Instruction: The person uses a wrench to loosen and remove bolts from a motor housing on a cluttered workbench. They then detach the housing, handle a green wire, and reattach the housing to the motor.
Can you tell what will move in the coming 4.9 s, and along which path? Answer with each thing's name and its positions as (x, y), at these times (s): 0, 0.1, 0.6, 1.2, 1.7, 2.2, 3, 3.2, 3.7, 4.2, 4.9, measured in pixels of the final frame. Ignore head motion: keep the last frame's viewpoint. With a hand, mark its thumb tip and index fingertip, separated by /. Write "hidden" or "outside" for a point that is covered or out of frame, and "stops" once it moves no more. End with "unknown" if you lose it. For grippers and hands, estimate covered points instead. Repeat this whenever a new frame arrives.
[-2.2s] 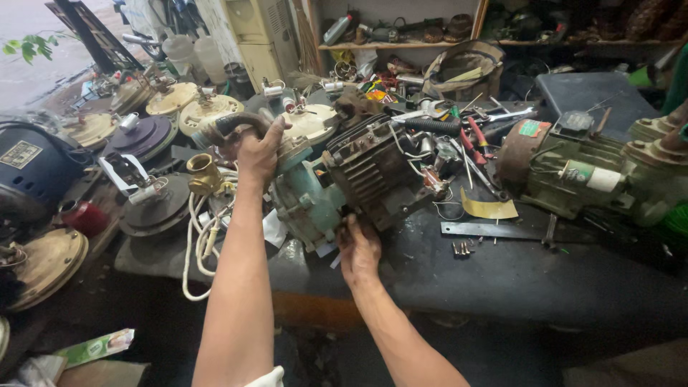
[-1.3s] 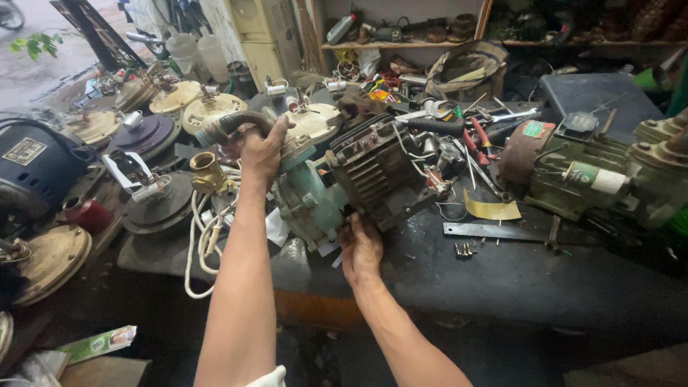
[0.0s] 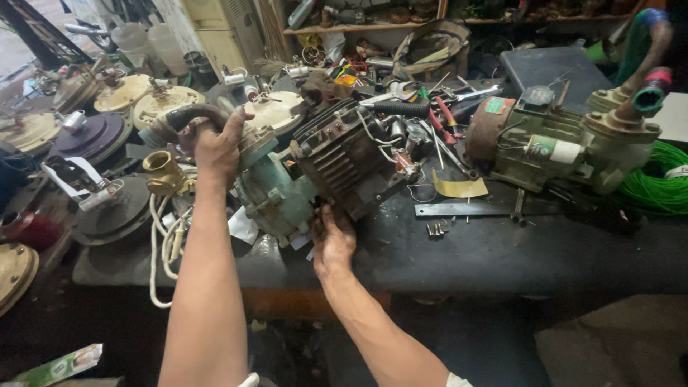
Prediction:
small open-end steel wrench: (518, 205) (518, 205) (518, 205) (518, 205) (518, 205) (518, 205) (544, 210) (549, 214) (545, 215) (341, 209) (312, 210)
right hand: (326, 209)/(329, 202) (327, 209)/(329, 202) (328, 211)/(329, 204) (324, 211)/(326, 204) (326, 210)/(328, 205) (336, 228)/(329, 227) (535, 219)/(548, 206) (547, 223)/(558, 212) (554, 219)/(563, 207) (340, 205)/(340, 192) (315, 214)/(317, 207)

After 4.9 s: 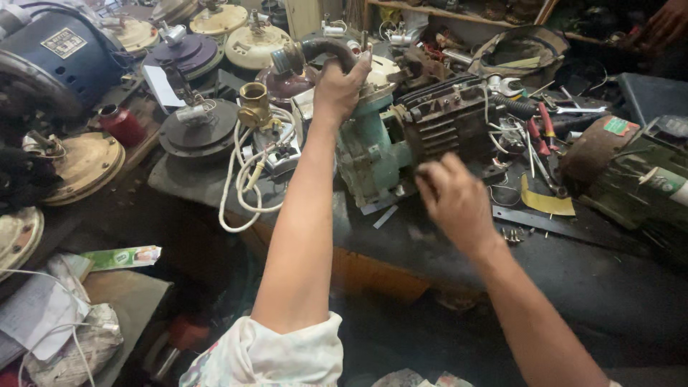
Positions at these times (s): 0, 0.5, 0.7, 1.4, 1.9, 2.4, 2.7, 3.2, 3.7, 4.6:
small open-end steel wrench: (423, 175) (434, 204) (438, 190) (425, 188) (420, 206) (389, 213) (396, 217) (442, 174) (414, 205) (407, 171)
right hand: (420, 181)/(424, 174) (429, 235)/(430, 227) (443, 209)/(445, 198) (429, 193)/(430, 188) (421, 241)/(422, 226) (398, 244)/(383, 233) (394, 224)/(399, 214) (444, 167)/(441, 171) (412, 232)/(410, 224) (418, 190)/(409, 179)

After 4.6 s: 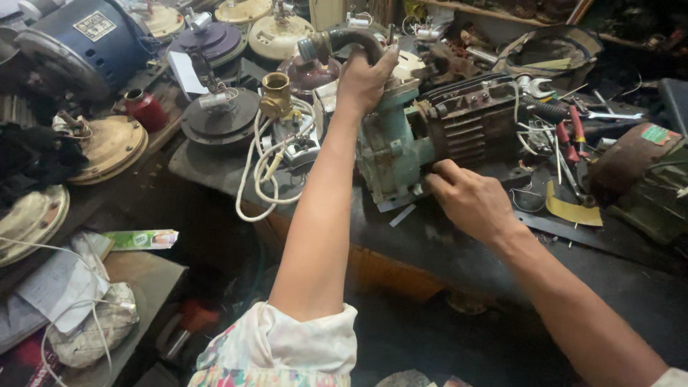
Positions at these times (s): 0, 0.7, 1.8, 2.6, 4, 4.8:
small open-end steel wrench: (429, 170) (431, 170) (463, 160) (440, 221) (448, 201) (464, 172)
left hand: (395, 53)/(377, 54) (393, 51)/(378, 54) (395, 52)/(378, 55) (396, 50)/(381, 55) (398, 54)/(381, 60) (386, 67)/(394, 48)
right hand: (439, 190)/(431, 179) (440, 190)/(430, 176) (453, 166)/(456, 160) (435, 240)/(439, 229) (439, 203)/(440, 196) (466, 169)/(464, 169)

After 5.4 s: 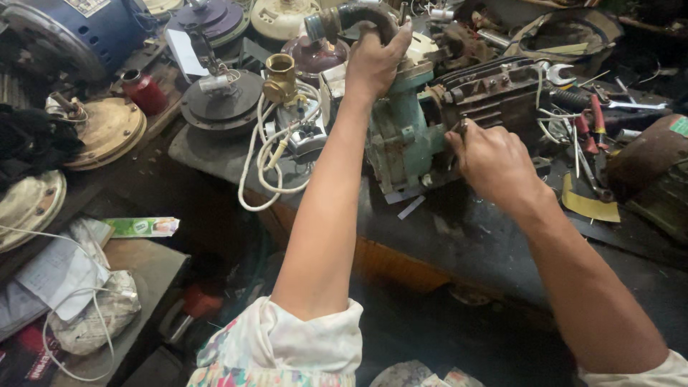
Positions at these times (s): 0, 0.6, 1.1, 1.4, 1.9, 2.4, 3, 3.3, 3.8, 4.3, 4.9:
small open-end steel wrench: (459, 142) (459, 192) (480, 164) (473, 172) (453, 207) (474, 169) (449, 213) (478, 174) (467, 143) (456, 189) (474, 156)
left hand: (407, 30)/(386, 31) (408, 42)/(408, 31) (409, 28)/(389, 28) (410, 29)/(393, 37) (409, 28)/(390, 30) (398, 45)/(412, 22) (401, 37)/(410, 20) (402, 39)/(410, 23) (409, 38)/(408, 23) (412, 28)/(396, 33) (406, 32)/(397, 33)
right hand: (450, 135)/(468, 139) (454, 197)/(454, 198) (478, 163)/(471, 166) (468, 169)/(465, 168) (443, 232)/(451, 230) (481, 162)/(471, 170) (452, 231)/(450, 221) (488, 165)/(484, 167) (456, 145)/(462, 145) (453, 193)/(451, 193) (467, 156)/(466, 155)

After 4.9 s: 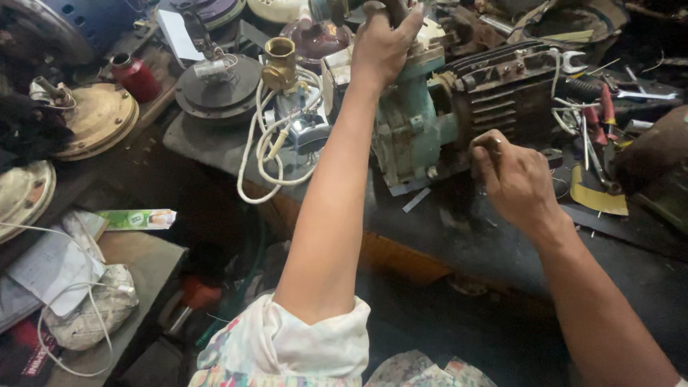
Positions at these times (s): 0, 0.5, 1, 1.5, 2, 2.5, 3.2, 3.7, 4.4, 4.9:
small open-end steel wrench: (486, 146) (479, 202) (485, 152) (474, 177) (486, 158) (463, 193) (479, 175) (489, 155) (465, 185) (489, 159)
left hand: (414, 14)/(404, 16) (415, 8)/(396, 15) (417, 10)/(402, 22) (418, 9)/(400, 18) (415, 15)/(400, 24) (424, 18)/(414, 7) (414, 25)/(422, 6) (411, 28)/(423, 9) (419, 12)/(399, 13) (421, 13)/(400, 15)
right hand: (479, 146)/(478, 146) (478, 204)/(477, 203) (481, 146)/(480, 146) (466, 184)/(466, 182) (486, 153)/(482, 153) (462, 209)/(460, 205) (468, 172)/(469, 172) (487, 152)/(480, 153) (462, 192)/(460, 185) (484, 157)/(480, 155)

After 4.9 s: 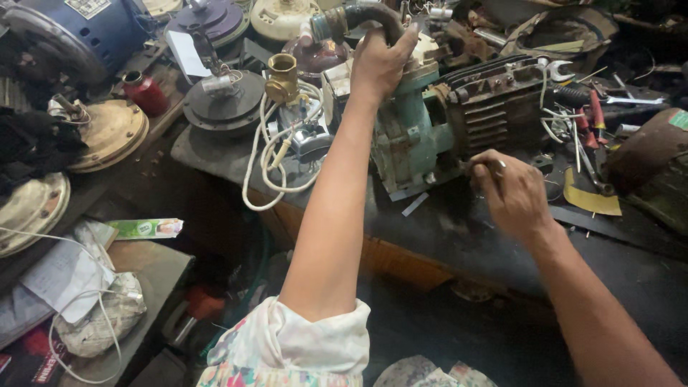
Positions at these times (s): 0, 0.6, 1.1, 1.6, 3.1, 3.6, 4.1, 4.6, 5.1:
teal and brown pump motor: (451, 114) (453, 119) (453, 116) (452, 116) (454, 119) (455, 127) (471, 147) stops
small open-end steel wrench: (483, 166) (472, 187) (484, 169) (464, 159) (475, 196) (480, 184) (466, 211) (469, 206) (455, 220)
left hand: (414, 31)/(396, 33) (417, 32)/(397, 31) (419, 28)/(397, 32) (418, 36)/(402, 27) (418, 33)/(400, 38) (428, 46)/(412, 52) (480, 88)/(462, 99) (488, 99)/(454, 107) (488, 98)/(458, 113)
right hand: (477, 163)/(474, 162) (464, 186)/(463, 187) (482, 170)/(479, 166) (463, 168)/(466, 163) (473, 204)/(473, 199) (468, 184)/(467, 180) (459, 212)/(461, 204) (468, 206)/(470, 203) (457, 239)/(452, 226)

